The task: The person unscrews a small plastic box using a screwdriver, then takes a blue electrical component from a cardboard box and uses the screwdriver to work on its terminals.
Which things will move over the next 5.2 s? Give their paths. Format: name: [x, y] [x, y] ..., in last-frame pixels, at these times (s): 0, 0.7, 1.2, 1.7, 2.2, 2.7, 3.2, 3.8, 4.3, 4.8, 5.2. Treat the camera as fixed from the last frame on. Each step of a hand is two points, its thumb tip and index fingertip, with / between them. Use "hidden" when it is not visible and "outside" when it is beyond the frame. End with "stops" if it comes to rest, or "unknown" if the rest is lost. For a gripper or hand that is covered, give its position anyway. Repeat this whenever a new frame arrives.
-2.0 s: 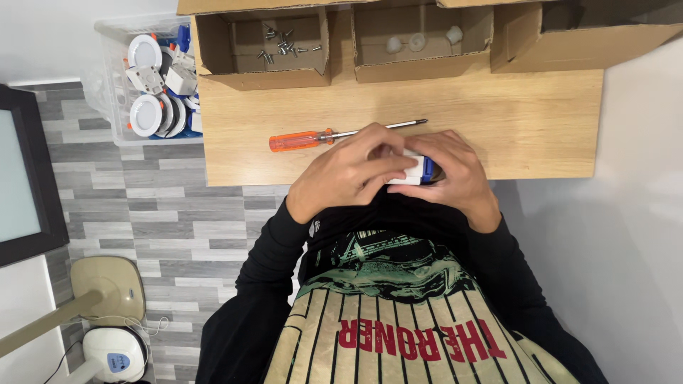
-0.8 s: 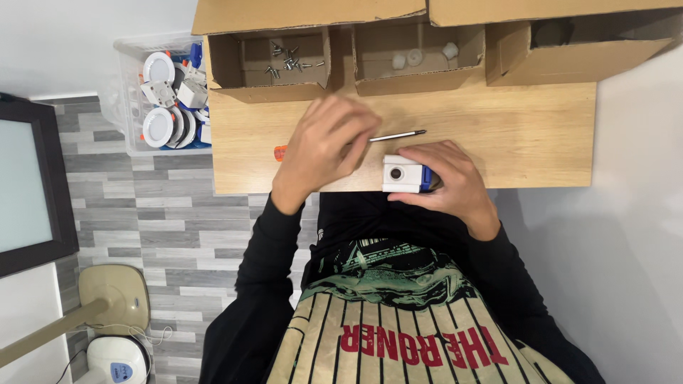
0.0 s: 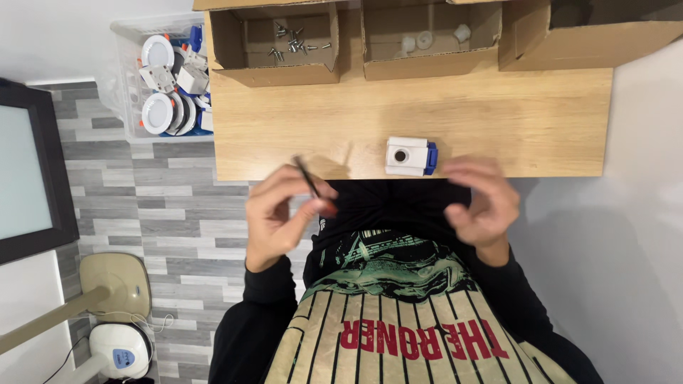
orange-handled screwdriver: [316, 190] [503, 223] [534, 182] [511, 173] [509, 181] stops
white socket box with blue lid: [411, 157] [411, 157] [394, 156] [389, 151] stops
left hand: [330, 202]/[331, 192] [481, 225]/[491, 214] [410, 173]/[411, 152] [407, 165]/[407, 148] stops
right hand: [440, 209]/[449, 173] [565, 228]/[562, 209] [606, 186]/[610, 181] [580, 176]/[582, 171] [568, 174]/[567, 192] [542, 192]/[557, 186] [551, 176]/[548, 174] [565, 167]/[542, 169] [541, 192]/[564, 180] [549, 179]/[548, 175] [551, 191]/[553, 164]

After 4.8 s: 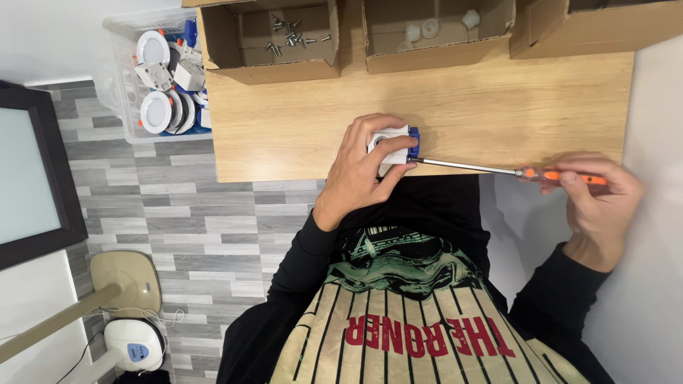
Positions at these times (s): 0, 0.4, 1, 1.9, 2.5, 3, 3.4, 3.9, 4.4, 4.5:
orange-handled screwdriver: [518, 172] [516, 171] [519, 173] [519, 175] [518, 174] [528, 178] [535, 178] [546, 173] [534, 161] [538, 167]
left hand: [414, 162]/[412, 141] [410, 162]/[411, 142] [409, 162]/[411, 141] [405, 160]/[410, 143] [407, 160]/[411, 144] [412, 159]/[409, 143] [419, 158]/[415, 151] [290, 45]/[275, 55] [427, 167]/[406, 127] [430, 171]/[413, 130]
right hand: [562, 171]/[561, 167] [564, 184]/[566, 155] [549, 193]/[579, 173] [581, 158]/[557, 175] [579, 175]/[570, 158] [577, 194]/[583, 187] [590, 201]/[595, 192] [605, 196]/[610, 189] [600, 185]/[599, 171] [615, 177]/[612, 171]

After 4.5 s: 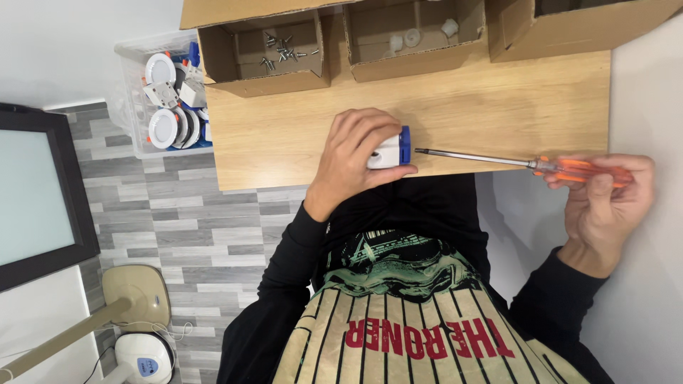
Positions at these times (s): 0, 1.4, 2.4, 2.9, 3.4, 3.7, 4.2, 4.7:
orange-handled screwdriver: [527, 163] [507, 167] stops
left hand: [418, 170]/[399, 131] [414, 169]/[405, 144] stops
right hand: [601, 170]/[599, 164] [557, 167]/[555, 164] [543, 182]/[560, 178] [548, 167]/[549, 164] [565, 149]/[541, 164] [550, 172]/[561, 166] [558, 162]/[548, 169] [557, 162]/[545, 160]

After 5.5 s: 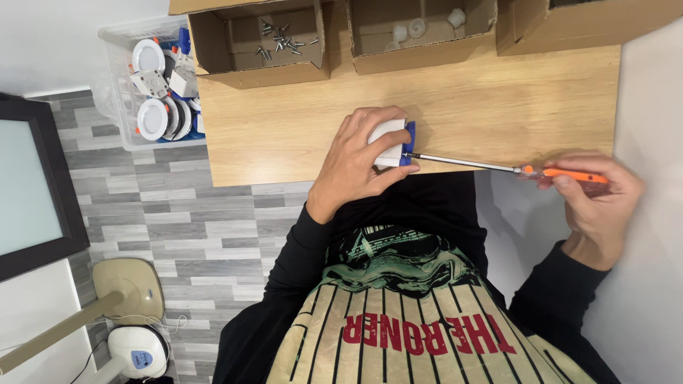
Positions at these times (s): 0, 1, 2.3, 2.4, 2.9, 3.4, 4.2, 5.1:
orange-handled screwdriver: [514, 170] [510, 168] [515, 166] [518, 166] [527, 167] [534, 167] [534, 165] [523, 170]
left hand: [419, 167]/[407, 140] [419, 167]/[407, 139] [404, 157]/[405, 141] [409, 154]/[405, 142] [399, 144]/[402, 143] [263, 41]/[251, 54] [419, 161]/[397, 119] [413, 167]/[408, 149]
right hand: [555, 177]/[561, 164] [563, 158]/[554, 155] [561, 179]/[576, 174] [566, 182]/[580, 177] [577, 184]/[593, 180] [591, 184]/[604, 173] [607, 163]/[603, 163] [597, 167]/[597, 164]

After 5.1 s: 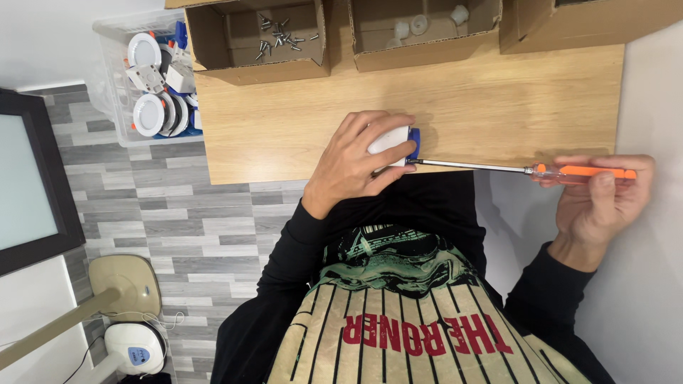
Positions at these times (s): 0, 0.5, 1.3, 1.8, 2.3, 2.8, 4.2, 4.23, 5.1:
orange-handled screwdriver: [526, 170] [522, 177] [519, 173] stops
left hand: [416, 166]/[411, 148] [413, 165]/[421, 147] stops
right hand: [602, 168]/[601, 164] [594, 167]/[581, 184] [556, 190]/[576, 177] [561, 179]/[562, 171] [577, 175]/[557, 168] [562, 188]/[574, 179] [564, 180]/[569, 171] [563, 182]/[571, 173] [547, 196]/[573, 181]

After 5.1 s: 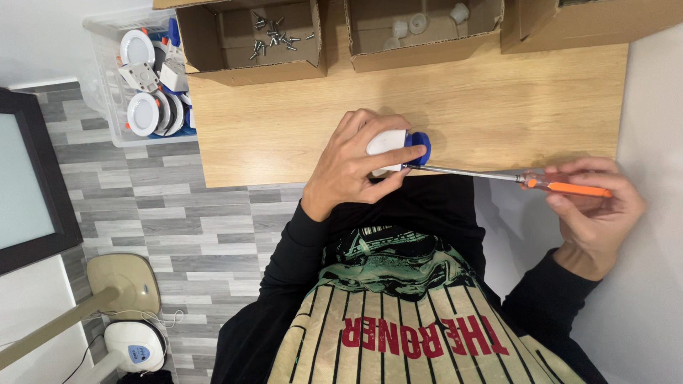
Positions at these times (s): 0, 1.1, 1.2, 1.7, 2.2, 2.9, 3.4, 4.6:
orange-handled screwdriver: [515, 178] [514, 182] [516, 179] [516, 179] [522, 179] [542, 183] [546, 171] [540, 172]
small metal screw: [406, 166] [405, 166] [405, 166] [406, 166] [406, 163] [419, 165] [283, 59] hidden
left hand: [408, 166]/[423, 149] [400, 165]/[423, 150] [400, 165]/[423, 150] [401, 165]/[423, 150] [404, 165]/[422, 152] [417, 163]/[417, 165] [281, 65]/[273, 59] [416, 162]/[401, 138]
right hand: [547, 198]/[574, 182] [562, 182]/[568, 175] [557, 188]/[576, 177] [575, 177]/[564, 176] [571, 195]/[581, 195] [595, 204]/[608, 208] [599, 194]/[616, 198] [617, 182]/[606, 173]

